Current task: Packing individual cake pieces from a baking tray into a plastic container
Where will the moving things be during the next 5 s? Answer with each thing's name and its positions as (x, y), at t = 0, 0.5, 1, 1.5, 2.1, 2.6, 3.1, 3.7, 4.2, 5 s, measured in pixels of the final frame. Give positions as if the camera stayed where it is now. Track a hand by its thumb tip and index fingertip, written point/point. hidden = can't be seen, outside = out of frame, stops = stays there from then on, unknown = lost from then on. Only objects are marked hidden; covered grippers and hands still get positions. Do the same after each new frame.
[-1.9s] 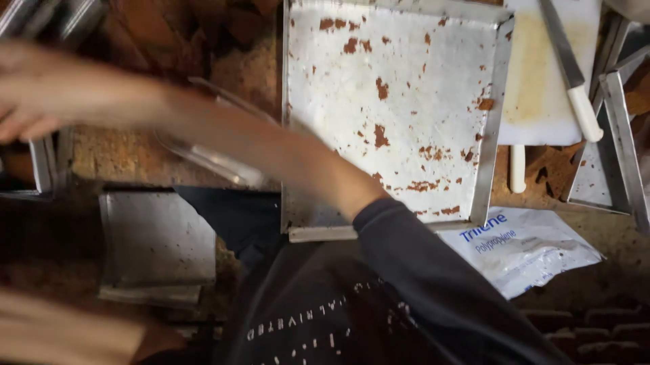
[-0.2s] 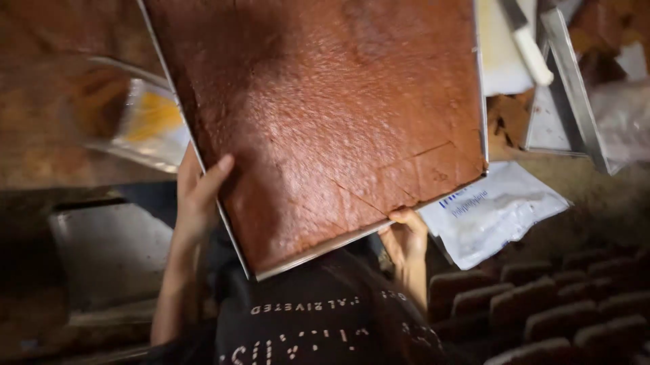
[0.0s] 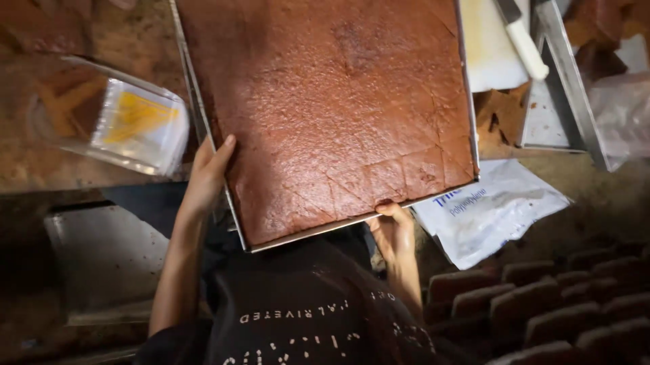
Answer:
metal baking tray of chocolate cake: (330, 81) (337, 73) (333, 81) (338, 70) stops
clear plastic container with bags and cake scraps: (112, 116) (112, 116) (112, 116) (131, 117) (130, 122) (131, 122) (131, 119) (135, 112) (133, 117) (109, 122)
triangular cake piece: hidden (253, 211) (254, 201) hidden hidden (260, 205) (287, 180) (329, 107) (328, 111) (272, 144)
triangular cake piece: hidden (264, 193) (264, 181) hidden hidden hidden (278, 156) (288, 107) (288, 107) hidden
small clear plastic bag: hidden hidden hidden hidden hidden hidden hidden (166, 120) (166, 121) (232, 134)
left hand: (231, 132)/(237, 119) (216, 112)/(221, 128) (217, 134)/(220, 119) (142, 130)/(160, 145) (141, 133)/(162, 149) (142, 137)/(163, 155) (211, 146)/(206, 142) (214, 135)/(191, 156) (195, 153)/(184, 137) (285, 194)/(294, 180)
right hand: (380, 214)/(380, 200) (375, 202)/(368, 206) (372, 194)/(359, 178) (273, 224)/(244, 207) (262, 237)/(247, 204) (269, 237)/(255, 201) (284, 180)/(289, 164) (317, 122)/(335, 91) (341, 115)/(332, 94) (260, 143)/(240, 105)

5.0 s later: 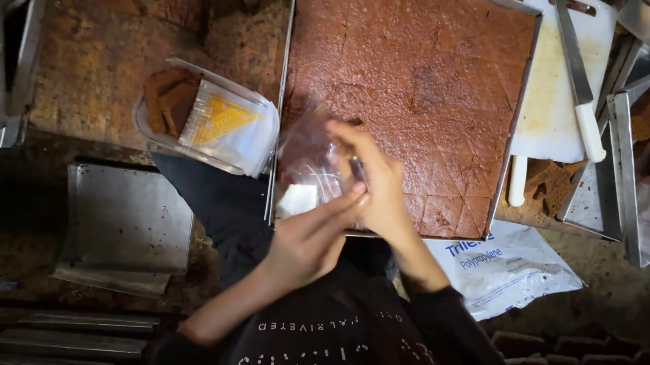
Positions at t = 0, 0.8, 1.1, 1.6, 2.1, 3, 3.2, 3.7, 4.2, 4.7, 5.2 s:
clear plastic container with bags and cake scraps: (206, 115) (207, 113) (209, 113) (206, 115) (206, 117) (197, 111) (196, 112) (193, 108) (204, 101) stops
triangular cake piece: hidden (372, 141) (402, 153) (289, 140) (287, 149) hidden hidden hidden hidden hidden hidden
triangular cake piece: (294, 171) (294, 171) (294, 171) (294, 171) (294, 171) (294, 171) (287, 174) (327, 160) (355, 139) (358, 132) (353, 141)
triangular cake piece: (310, 154) (310, 154) (310, 154) hidden hidden hidden hidden (331, 141) (374, 116) stops
small clear plastic bag: (230, 126) (231, 120) (236, 118) (237, 119) (287, 147) hidden hidden hidden hidden hidden hidden
small clear plastic bag: hidden hidden hidden hidden (229, 123) (221, 122) (222, 124) (215, 119) (230, 111) stops
left hand: (342, 217)/(358, 206) (273, 138)/(262, 139) (257, 124)/(244, 146) (253, 132)/(261, 112) (312, 180)/(332, 175) (219, 124)/(201, 149) (220, 124)/(202, 148) (257, 147)/(251, 141) (267, 127)/(234, 145) (261, 128)/(241, 143) (245, 124)/(242, 141)
right hand: (332, 164)/(328, 126) (366, 150)/(373, 129) (393, 149)/(411, 139) (293, 167)/(303, 145) (315, 167)/(318, 137) (289, 186)/(286, 142) (290, 191)/(286, 137) (312, 183)/(318, 117) (333, 169)/(326, 147) (338, 167)/(346, 152) (350, 156)/(382, 134)

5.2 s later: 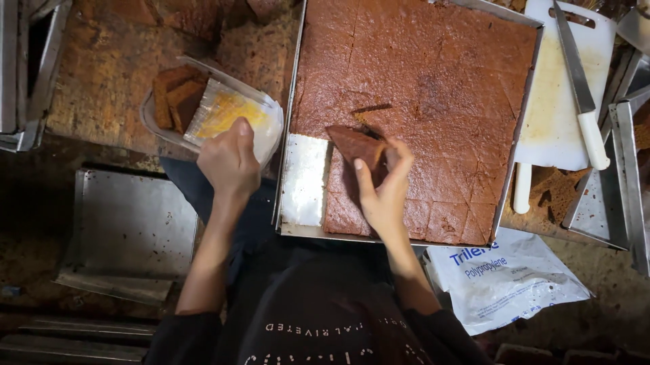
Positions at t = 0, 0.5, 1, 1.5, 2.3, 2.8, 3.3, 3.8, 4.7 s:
triangular cake piece: (357, 146) (358, 149) (296, 161) (317, 125) hidden hidden hidden hidden hidden
triangular cake piece: (379, 120) (379, 120) (379, 120) (379, 120) (373, 120) (298, 157) (325, 146) (332, 131) hidden
small clear plastic bag: (234, 117) (236, 116) (234, 118) (312, 132) hidden hidden hidden hidden hidden
small clear plastic bag: hidden hidden hidden (231, 124) (240, 120) (238, 120) (246, 120) (317, 128) hidden
left hand: (252, 129)/(249, 146) (257, 151)/(241, 133) (258, 156)/(272, 123) (335, 186)/(355, 176) (272, 133)/(253, 150) (264, 149)/(282, 120) (276, 125)/(277, 109) (343, 188)/(359, 180) (225, 133)/(221, 151)
right hand: (355, 161)/(386, 139) (370, 158)/(390, 141) (308, 179)/(321, 154) (338, 159)/(352, 146) (371, 135)/(377, 110) (317, 181)/(319, 180) (353, 173)/(354, 168) (349, 165)/(357, 161) (304, 146)/(306, 100)

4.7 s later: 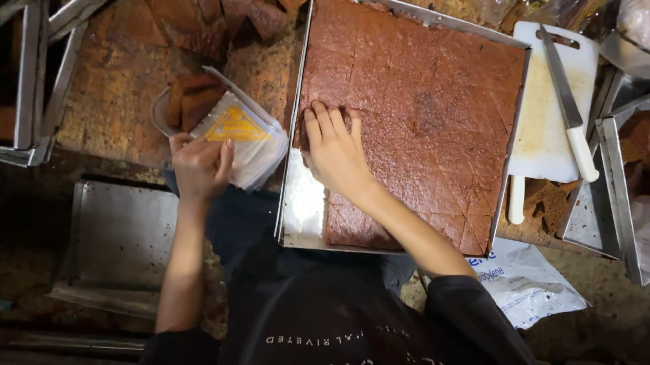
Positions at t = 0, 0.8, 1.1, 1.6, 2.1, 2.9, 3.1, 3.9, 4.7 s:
clear plastic container with bags and cake scraps: (218, 124) (217, 111) (219, 110) (221, 110) (217, 114) (217, 114) (222, 112) stops
triangular cake piece: (330, 112) (377, 148) (369, 140) (310, 157) (320, 164) hidden hidden hidden hidden
triangular cake piece: hidden hidden (381, 130) (317, 121) (317, 121) (317, 121) (311, 114) (364, 139) (301, 166)
small clear plastic bag: (240, 134) (236, 121) (241, 120) (254, 122) (281, 108) hidden hidden hidden hidden
small clear plastic bag: hidden hidden hidden hidden (233, 120) (233, 120) (242, 117) (244, 117) (278, 103)
left hand: (229, 140)/(224, 157) (278, 145)/(249, 158) (259, 148)/(247, 147) (276, 157)/(287, 129) (289, 146)/(305, 114) (283, 140)/(275, 137) (289, 139)/(255, 158) (257, 147)/(251, 137) (289, 146)/(308, 116)
right hand: (306, 152)/(308, 108) (369, 172)/(376, 104) (353, 168)/(357, 157) (319, 185)/(347, 170) (340, 187)/(329, 166) (366, 99)/(402, 55) (308, 135)/(323, 114) (362, 153)/(373, 123) (312, 179)/(306, 154)

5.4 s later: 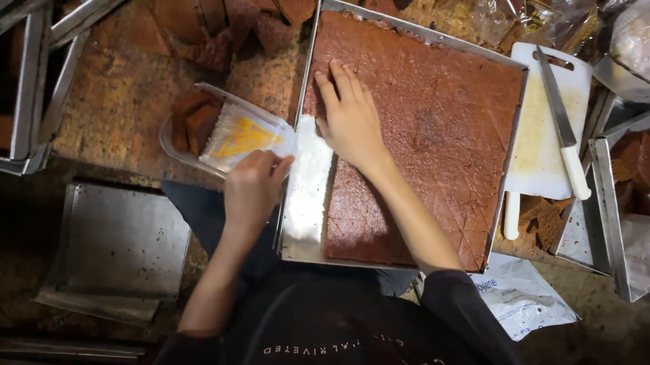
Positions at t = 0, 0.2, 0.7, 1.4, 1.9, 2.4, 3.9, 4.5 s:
clear plastic container with bags and cake scraps: (226, 132) (223, 133) (228, 135) (229, 134) (232, 133) (238, 141) stops
triangular cake piece: (332, 99) (330, 101) (325, 104) (400, 139) (422, 168) (356, 167) (383, 175) hidden
triangular cake piece: (314, 101) (312, 100) (314, 120) (394, 152) (437, 179) stops
small clear plastic bag: (248, 140) (243, 138) (247, 141) (247, 141) (250, 136) (288, 132) (341, 130) (583, 29)
left hand: (288, 159)/(269, 174) (288, 160)/(275, 155) (291, 156)/(266, 179) (288, 147)/(277, 140) (259, 162)/(255, 158) (307, 179)/(328, 135) (349, 177)/(385, 141) (298, 180)/(294, 180)
right hand: (321, 121)/(319, 70) (313, 122)/(324, 61) (305, 149)/(321, 83) (383, 161)/(409, 155) (422, 181)/(442, 174) (357, 190)/(358, 185) (382, 194)/(378, 183) (491, 136)/(600, 114)

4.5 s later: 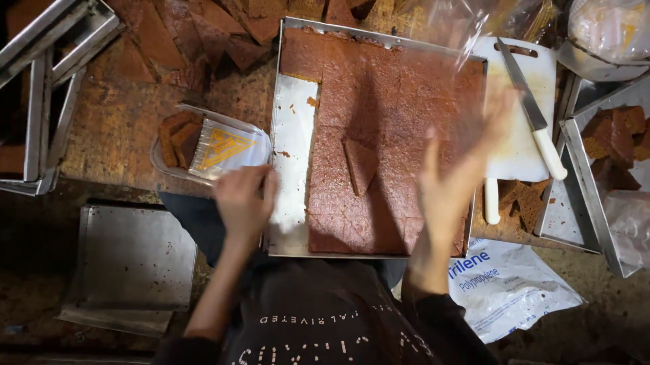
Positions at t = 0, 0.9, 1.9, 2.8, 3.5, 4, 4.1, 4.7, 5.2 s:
triangular cake piece: (360, 164) (355, 151) (345, 148) (267, 159) hidden hidden hidden hidden hidden
triangular cake piece: (295, 63) (295, 63) (295, 63) (295, 63) (295, 63) (295, 61) (312, 68) (352, 138) (343, 151)
triangular cake piece: (311, 44) (311, 44) (311, 44) (311, 44) (311, 44) (320, 53) (322, 55) (373, 131) (376, 134)
left hand: (276, 178)/(273, 179) (260, 169)/(244, 178) (263, 168)/(245, 172) (249, 173)/(252, 131) (260, 168)/(258, 167) (259, 166)/(245, 171) (268, 175)/(257, 164) (239, 174)/(231, 171) (268, 161)/(247, 175)
right hand: (422, 123)/(495, 95) (348, 162)/(365, 140) (360, 158)/(369, 142) (279, 185)/(277, 167) (342, 64)/(355, 14) (289, 85)/(300, 33) (308, 99)/(319, 46) (354, 155)/(365, 137) (358, 159)/(371, 146)

